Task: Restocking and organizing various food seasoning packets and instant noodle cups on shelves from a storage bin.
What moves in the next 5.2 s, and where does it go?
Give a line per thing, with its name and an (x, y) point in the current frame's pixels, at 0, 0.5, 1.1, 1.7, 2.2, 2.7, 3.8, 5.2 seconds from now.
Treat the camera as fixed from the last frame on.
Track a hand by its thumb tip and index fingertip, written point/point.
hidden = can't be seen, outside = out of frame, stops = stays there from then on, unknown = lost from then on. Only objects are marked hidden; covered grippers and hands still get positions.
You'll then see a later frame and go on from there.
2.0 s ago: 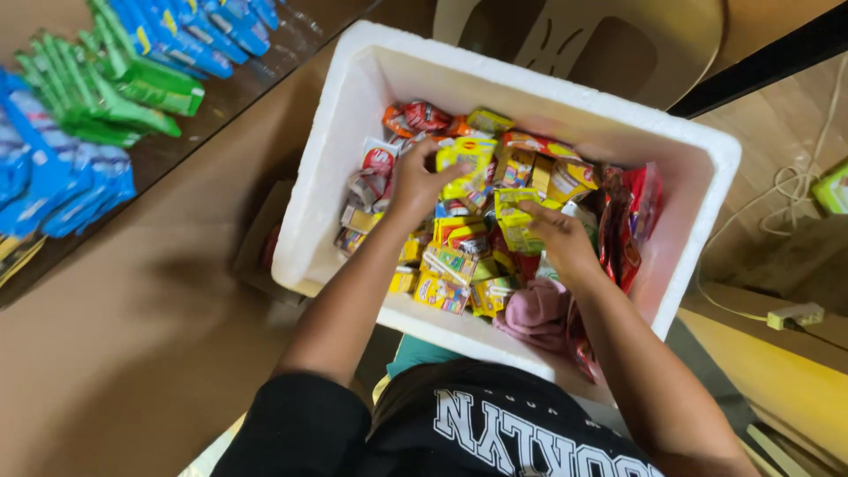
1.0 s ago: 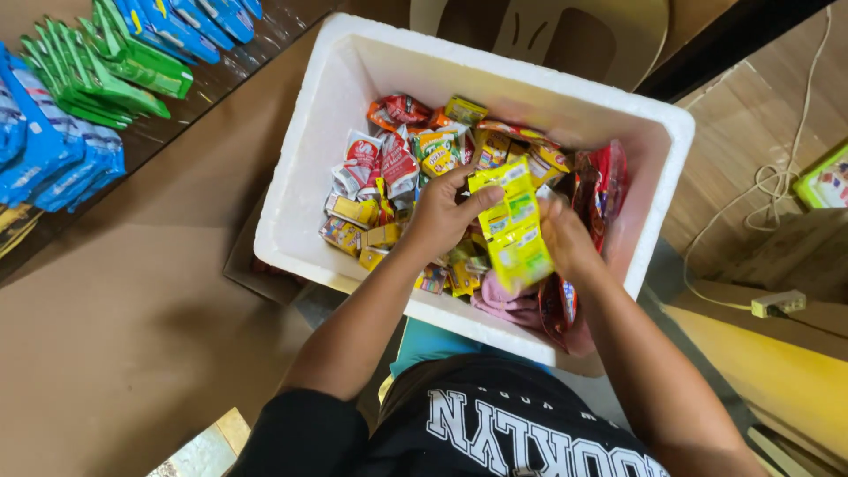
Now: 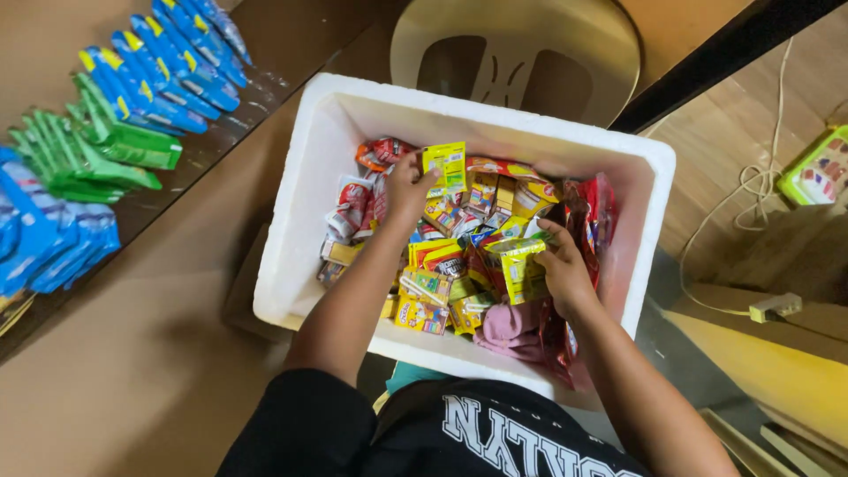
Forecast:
yellow seasoning sachet strip: (519, 265) (497, 272) (518, 289) (532, 260) (535, 156) outside outside hidden
small yellow seasoning sachet: (445, 167) (458, 306) hidden hidden hidden hidden hidden hidden
yellow seasoning packet: (534, 197) (534, 197) (541, 256) hidden hidden hidden hidden hidden
left hand: (439, 170)/(433, 156) (471, 258)/(455, 258) (551, 300)/(542, 256) (485, 302)/(500, 293) (500, 166)/(517, 160) outside outside (420, 283)/(406, 250)
right hand: (535, 255)/(536, 223) (516, 256)/(503, 230) (537, 249)/(516, 247) (543, 257)/(523, 232) (557, 185)/(547, 134) (592, 2)/outside outside (511, 325)/(496, 308)

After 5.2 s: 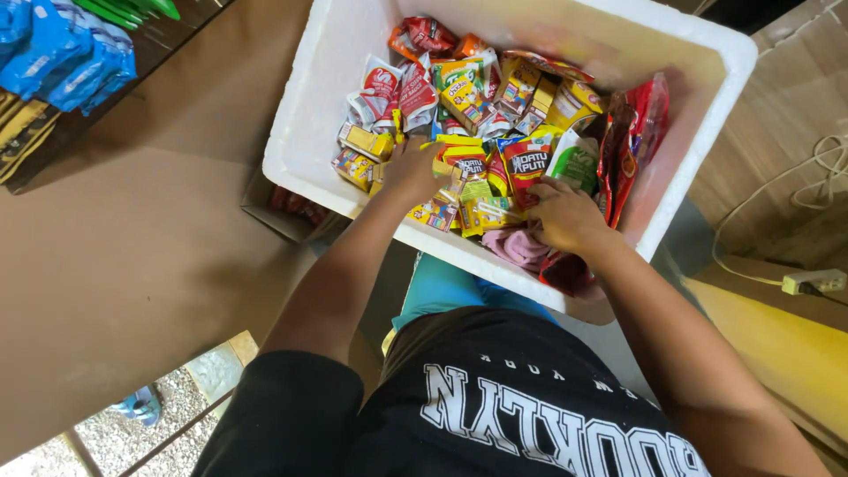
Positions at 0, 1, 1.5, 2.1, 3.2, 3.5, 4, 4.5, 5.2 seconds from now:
yellow Chuckie drink carton: (435, 213) (425, 209) (422, 207) (412, 111) outside outside outside outside outside
yellow Chuckie drink carton: (488, 215) (490, 203) (493, 208) (468, 133) outside outside outside outside outside
left hand: (449, 181)/(440, 142) (435, 236)/(434, 202) (417, 226)/(419, 196) (421, 123)/(413, 95) outside outside outside outside outside
right hand: (536, 237)/(523, 220) (487, 213)/(496, 166) (488, 214)/(495, 172) (472, 146)/(484, 113) outside outside outside outside outside

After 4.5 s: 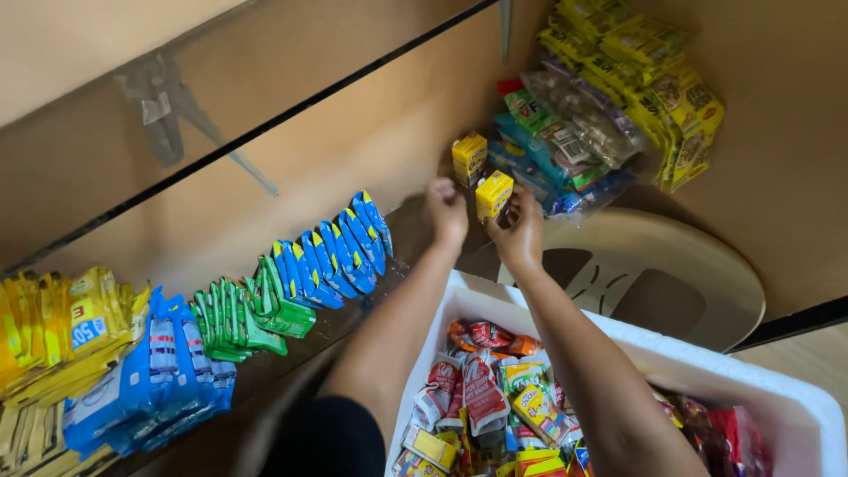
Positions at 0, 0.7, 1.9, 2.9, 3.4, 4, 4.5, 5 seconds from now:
yellow Chuckie drink carton: (494, 197) (493, 172) hidden hidden hidden (480, 176) stops
yellow Chuckie drink carton: (541, 413) (541, 413) (541, 413) (533, 407) (502, 414) (448, 268) (462, 222) (450, 206)
yellow Chuckie drink carton: outside outside outside outside (562, 451) (505, 265) (485, 209) (488, 199)
left hand: (463, 195)/(450, 183) (491, 191)/(466, 174) (510, 446)/(505, 424) (541, 417)/(524, 384) (498, 409)/(478, 379) (454, 270)/(432, 247) (470, 226)/(448, 207) (454, 212)/(433, 195)
right hand: (484, 220)/(510, 191) (486, 231)/(497, 192) outside/(535, 453) outside/(560, 445) (559, 416)/(553, 396) (505, 261)/(508, 230) (508, 214)/(500, 179) (488, 218)/(497, 180)

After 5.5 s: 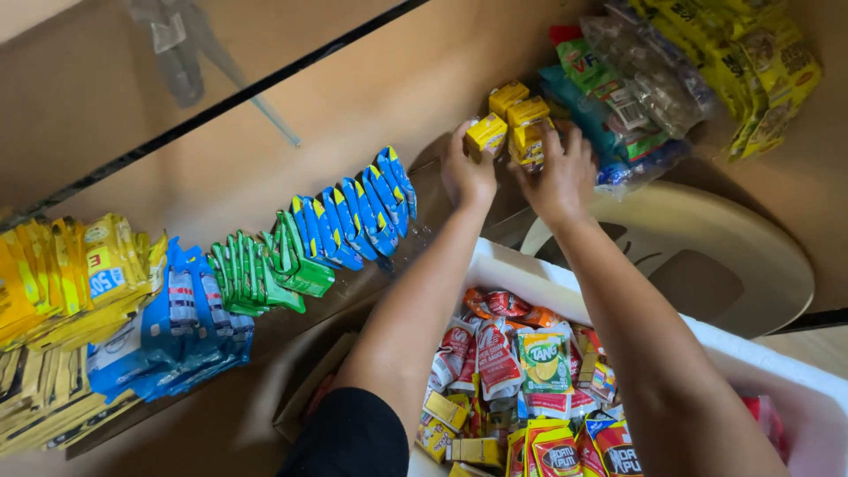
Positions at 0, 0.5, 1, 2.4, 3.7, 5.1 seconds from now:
yellow Chuckie drink carton: (486, 136) (520, 183) (545, 155) hidden (563, 167) (563, 167)
yellow Chuckie drink carton: hidden hidden hidden (602, 384) (560, 394) (479, 135)
yellow Chuckie drink carton: hidden hidden hidden hidden (632, 380) (508, 189)
left hand: (490, 147)/(468, 121) (514, 194)/(497, 161) (543, 170)/(518, 146) (572, 362)/(549, 344) (533, 380)/(537, 347) (493, 212)/(481, 177)
right hand: (521, 164)/(543, 119) (557, 173)/(570, 149) (539, 198)/(556, 164) (601, 408)/(602, 393) (617, 372)/(612, 353) (507, 202)/(520, 169)

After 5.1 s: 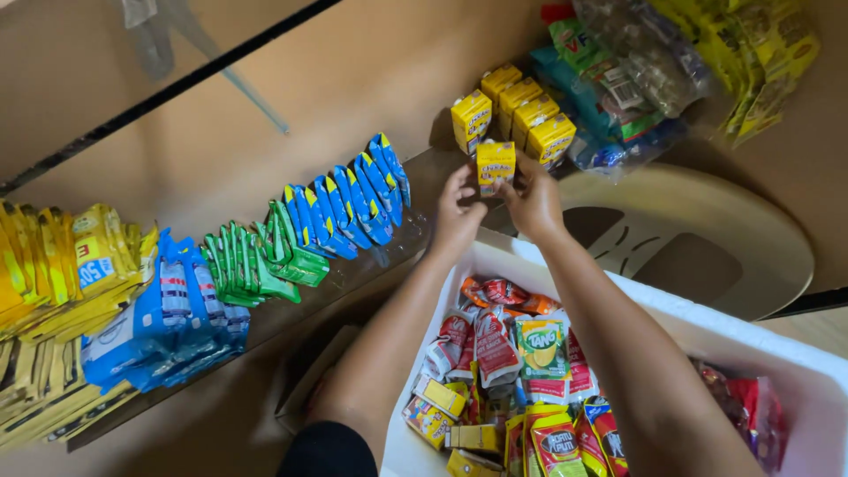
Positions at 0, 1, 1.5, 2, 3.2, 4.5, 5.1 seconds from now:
yellow Chuckie drink carton: (496, 167) (478, 124) hidden hidden hidden (484, 136) (484, 136)
yellow Chuckie drink carton: (440, 395) (440, 395) (440, 395) hidden (410, 371) (487, 155) (504, 153)
yellow Chuckie drink carton: (473, 437) (473, 437) (473, 437) (473, 437) (519, 415) (521, 190) (522, 181)
left hand: (483, 196)/(471, 163) (482, 147)/(448, 124) (468, 219)/(455, 202) (423, 396)/(437, 377) (442, 402)/(440, 380) (494, 166)/(469, 146) (496, 171)/(481, 157)
right hand: (495, 184)/(508, 151) (486, 190)/(496, 156) (501, 241)/(501, 220) (482, 440)/(474, 402) (539, 391)/(510, 385) (503, 208)/(532, 175) (503, 204)/(540, 182)

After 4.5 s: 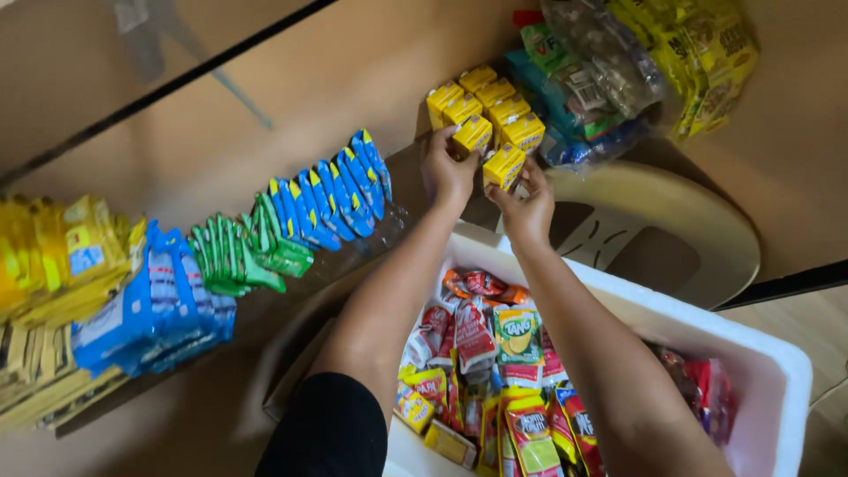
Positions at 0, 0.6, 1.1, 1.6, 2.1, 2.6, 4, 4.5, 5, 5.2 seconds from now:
yellow Chuckie drink carton: (472, 136) (489, 135) hidden hidden hidden hidden hidden (491, 117) stops
yellow Chuckie drink carton: (504, 168) (506, 161) hidden hidden hidden hidden (500, 141) stops
yellow Chuckie drink carton: (412, 408) (412, 408) (412, 408) (412, 400) (412, 391) (412, 383) (392, 405) (446, 242) (448, 122) (451, 103)
yellow Chuckie drink carton: (450, 445) (450, 445) (450, 445) (450, 445) (418, 444) (413, 447) (476, 414) (499, 254) (481, 193) (474, 183)
left hand: (480, 148)/(456, 129) (482, 153)/(468, 141) (455, 231)/(451, 221) (412, 417)/(422, 398) (413, 392)/(417, 387) (415, 370)/(414, 338) (392, 331)/(403, 313) (443, 197)/(438, 184) (450, 131)/(432, 103) (453, 116)/(433, 92)
right hand: (488, 188)/(515, 156) (487, 184)/(522, 162) (486, 225)/(533, 195) (443, 417)/(439, 395) (438, 443)/(443, 413) (441, 436)/(437, 421) (506, 341)/(462, 347) (492, 236)/(491, 221) (471, 202)/(489, 172) (469, 196)/(483, 164)

